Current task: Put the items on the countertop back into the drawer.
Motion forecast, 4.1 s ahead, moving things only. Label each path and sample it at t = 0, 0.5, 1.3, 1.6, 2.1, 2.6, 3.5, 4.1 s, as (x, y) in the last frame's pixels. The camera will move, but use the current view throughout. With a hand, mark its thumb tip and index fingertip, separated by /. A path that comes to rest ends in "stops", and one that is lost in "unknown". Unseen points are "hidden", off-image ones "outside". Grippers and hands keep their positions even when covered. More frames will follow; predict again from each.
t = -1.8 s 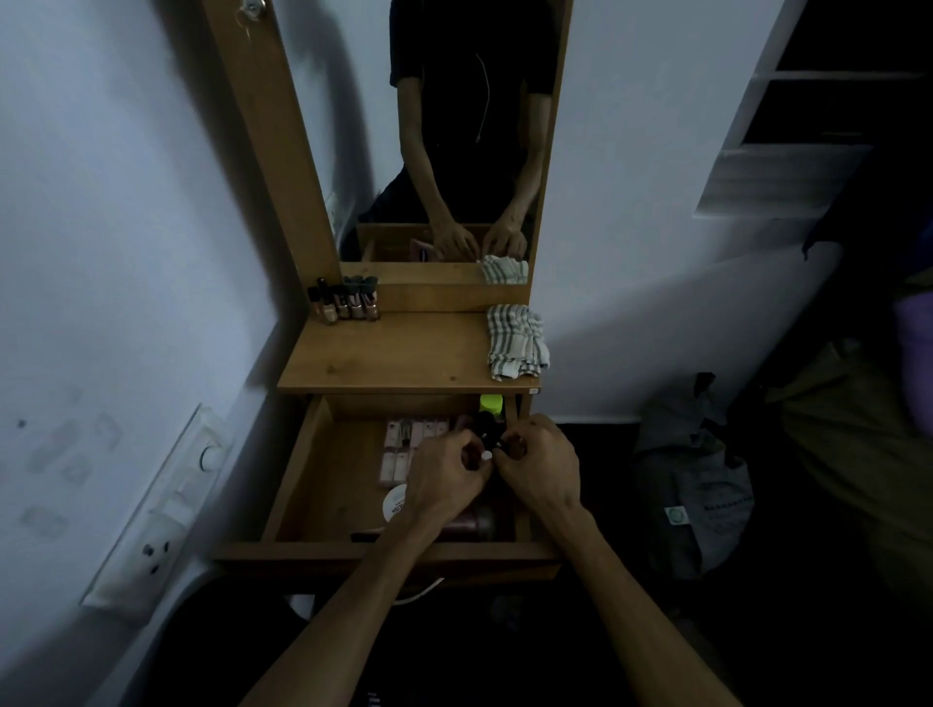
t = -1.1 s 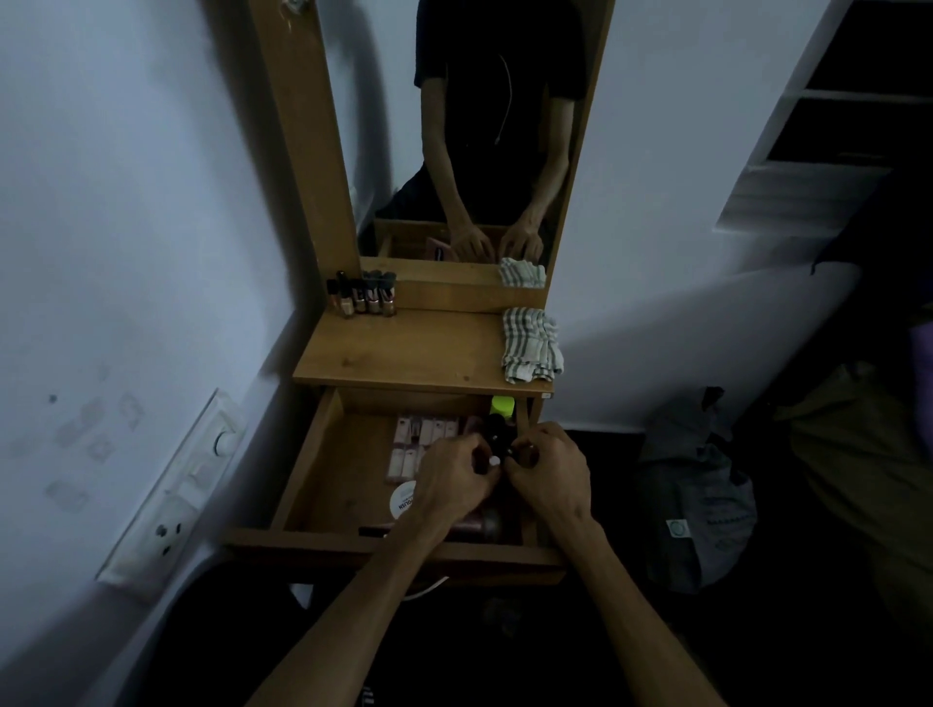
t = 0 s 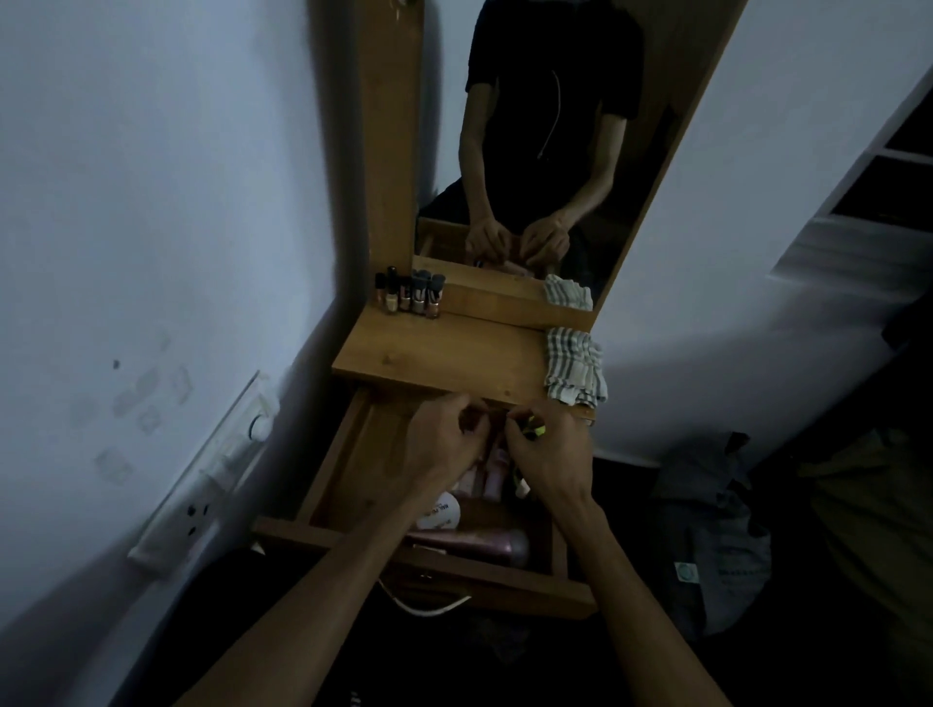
copper nail polish bottle with black cap: (434, 297) (434, 297) (435, 289) (435, 289) (446, 295) (470, 308) (541, 407) (548, 474)
silver nail polish bottle with black cap: (418, 294) (418, 294) (420, 286) (420, 286) (427, 293) (447, 304) (512, 401) (523, 468)
left hand: (485, 416)/(482, 412) (427, 319)/(422, 311) (424, 287)/(416, 277) (425, 286)/(417, 277) (435, 292)/(425, 279) (457, 307)/(445, 288) (527, 409)/(512, 397) (540, 482)/(526, 464)
right hand: (515, 421)/(511, 424) (456, 333)/(458, 337) (430, 290)/(439, 298) (432, 290)/(439, 294) (442, 294)/(453, 294) (463, 304)/(474, 304) (536, 408)/(547, 409) (543, 482)/(554, 480)

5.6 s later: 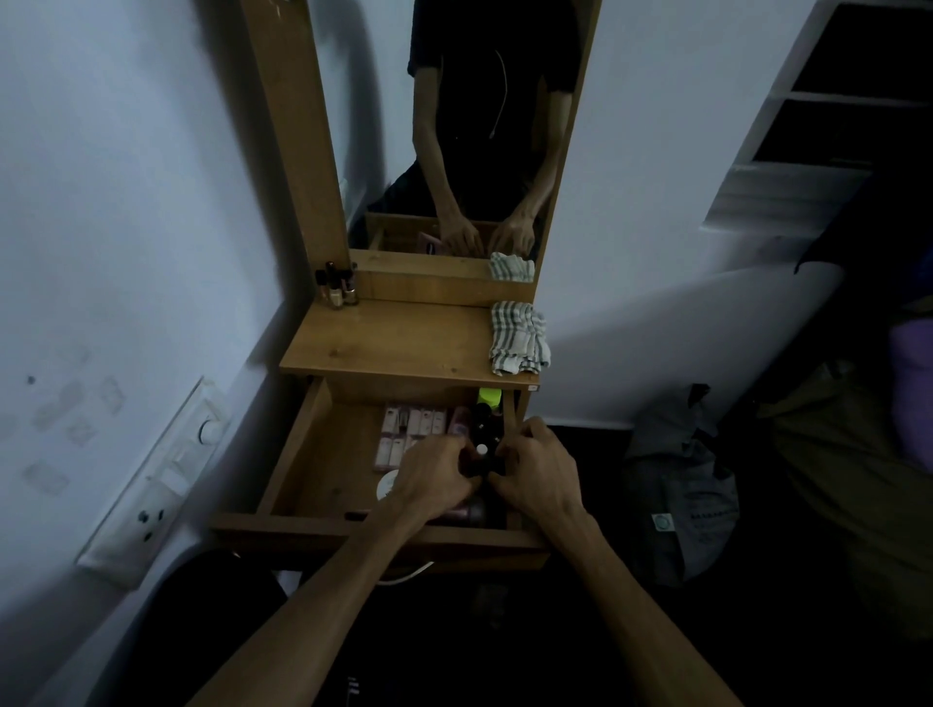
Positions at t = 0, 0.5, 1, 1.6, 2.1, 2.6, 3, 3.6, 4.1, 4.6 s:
dark glass nail polish bottle: (350, 287) (350, 287) (350, 287) (350, 287) (346, 278) (351, 279) (373, 294) (446, 385) (451, 444) (459, 455)
beige nail polish bottle with black cap: (335, 290) (335, 290) (335, 290) (335, 290) (332, 274) (333, 274) (353, 286) (427, 376) (434, 439) (437, 452)
left hand: (484, 471)/(477, 452) (485, 469)/(476, 449) (450, 414)/(449, 407) (335, 300)/(331, 299) (328, 261)/(312, 250) (333, 266)/(326, 263) (351, 282)/(342, 277) (429, 377)/(423, 372) (437, 446)/(434, 437) (442, 449)/(437, 446)
right hand: (488, 471)/(500, 456) (489, 473)/(498, 457) (462, 418)/(463, 423) (355, 307)/(357, 311) (341, 275)/(349, 283) (341, 272)/(347, 281) (355, 287)/(371, 291) (427, 383)/(444, 387) (443, 450)/(453, 442) (450, 461)/(464, 456)

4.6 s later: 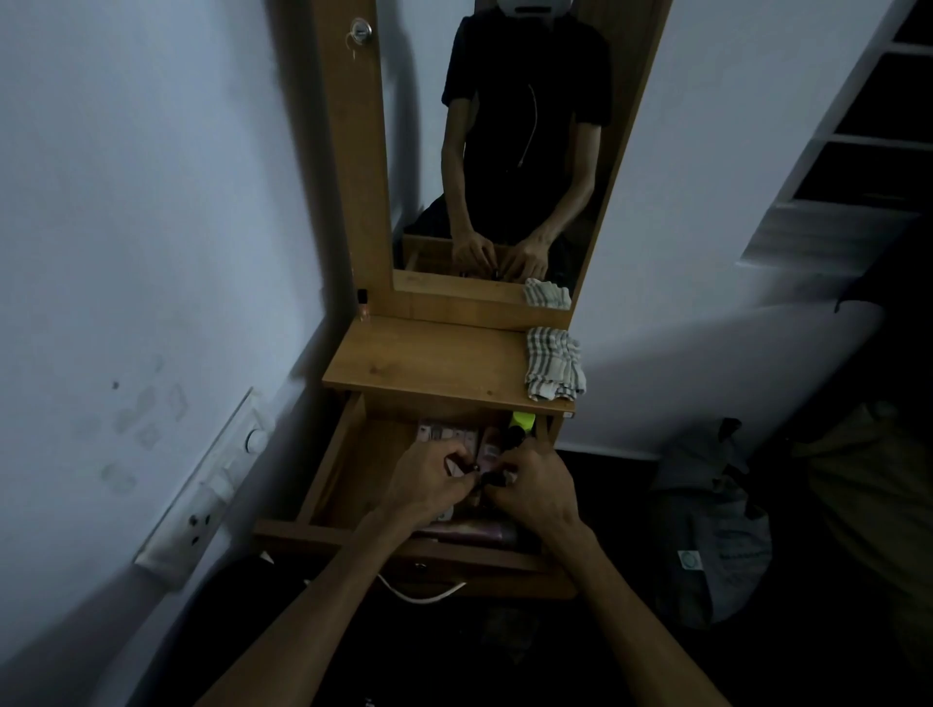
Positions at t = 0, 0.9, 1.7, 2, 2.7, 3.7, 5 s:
beige nail polish bottle with black cap: (469, 474) (471, 486) hidden hidden hidden hidden (473, 497)
orange nail polish bottle with black cap: (363, 303) (363, 303) (363, 303) (360, 297) (367, 315) (387, 463) (400, 487)
left hand: (478, 472)/(473, 469) (480, 493)/(476, 480) (385, 348)/(383, 348) (377, 296)/(358, 295) (380, 316)/(369, 310) (405, 475)/(393, 463) (327, 472)/(331, 469)
right hand: (485, 484)/(498, 480) (483, 490)/(499, 486) (428, 390)/(426, 397) (416, 370)/(417, 376) (426, 379)/(423, 376) (441, 426)/(431, 416) (498, 512)/(494, 504)

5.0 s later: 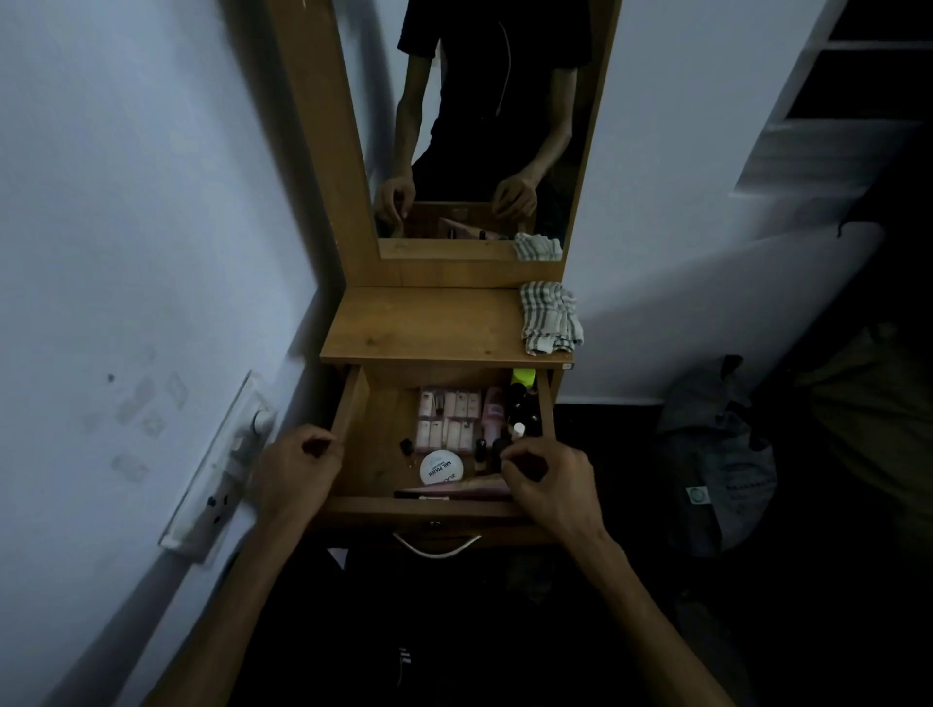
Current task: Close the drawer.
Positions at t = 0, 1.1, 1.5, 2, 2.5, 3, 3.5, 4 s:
wooden drawer: (440, 461) (437, 461) (440, 449) (443, 419) (446, 398) (447, 383) stops
left hand: (335, 445)/(339, 441) (311, 483)/(306, 492) (317, 451)/(294, 465) (336, 407)/(322, 435) (331, 364)/(347, 390) (348, 346)/(355, 369) (344, 338)/(353, 363) (360, 351)/(364, 366)
right hand: (505, 466)/(501, 458) (555, 494)/(575, 487) (551, 462)/(574, 470) (540, 407)/(573, 428) (563, 370)/(558, 399) (556, 347)/(538, 374) (538, 342)/(535, 369) (536, 352)/(531, 369)

